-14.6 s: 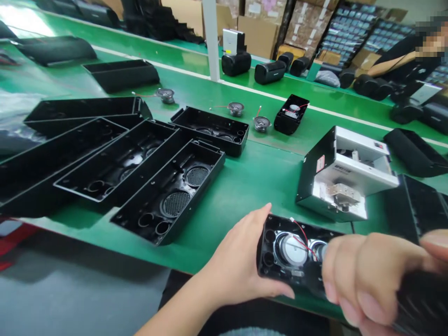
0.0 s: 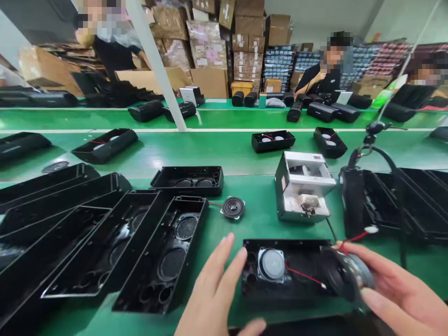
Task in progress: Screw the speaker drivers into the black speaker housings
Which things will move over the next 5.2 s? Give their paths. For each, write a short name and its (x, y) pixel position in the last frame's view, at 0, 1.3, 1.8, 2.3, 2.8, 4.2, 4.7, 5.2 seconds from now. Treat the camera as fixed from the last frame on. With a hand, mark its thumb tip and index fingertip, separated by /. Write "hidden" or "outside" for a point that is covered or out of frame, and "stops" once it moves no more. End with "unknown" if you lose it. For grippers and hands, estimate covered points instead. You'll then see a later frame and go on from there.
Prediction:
speaker driver with red wire: (346, 275) (318, 267) (310, 261) (306, 262) (304, 263) (303, 260) (303, 264) (303, 264)
left hand: (242, 308)/(242, 255) (269, 275)/(289, 272) (275, 272)/(289, 270) (269, 278)/(287, 264) (266, 271)/(285, 267) (261, 267)/(282, 264) (264, 270)/(283, 266) (269, 273)/(283, 265)
right hand: (355, 283)/(339, 246) (317, 278)/(308, 262) (322, 268)/(301, 258) (322, 268)/(297, 269) (324, 277)/(295, 272) (322, 266)/(305, 269) (322, 275)/(306, 276) (321, 278)/(304, 277)

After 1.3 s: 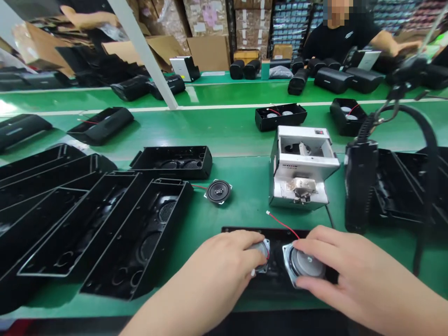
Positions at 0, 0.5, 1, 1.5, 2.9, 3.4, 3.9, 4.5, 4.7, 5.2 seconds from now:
speaker driver with red wire: (304, 263) (295, 256) (291, 255) stops
left hand: (248, 267)/(269, 266) (254, 265)/(270, 264) (248, 270)/(269, 257) (245, 263)/(266, 260) (237, 259)/(263, 257) (243, 261)/(264, 259) (249, 265)/(264, 258) (247, 260)/(263, 258) (251, 261)/(263, 258) (252, 267)/(262, 263)
right hand: (301, 274)/(293, 258) (308, 265)/(285, 252) (309, 264)/(280, 263) (311, 272)/(278, 266) (309, 262)/(289, 264) (309, 270)/(290, 271) (308, 273)/(288, 271) (305, 263)/(284, 263) (305, 260)/(285, 261) (301, 261)/(282, 265)

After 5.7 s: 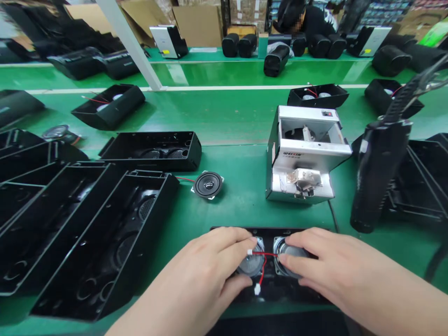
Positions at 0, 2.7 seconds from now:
left hand: (243, 264)/(262, 250) (289, 275)/(292, 251)

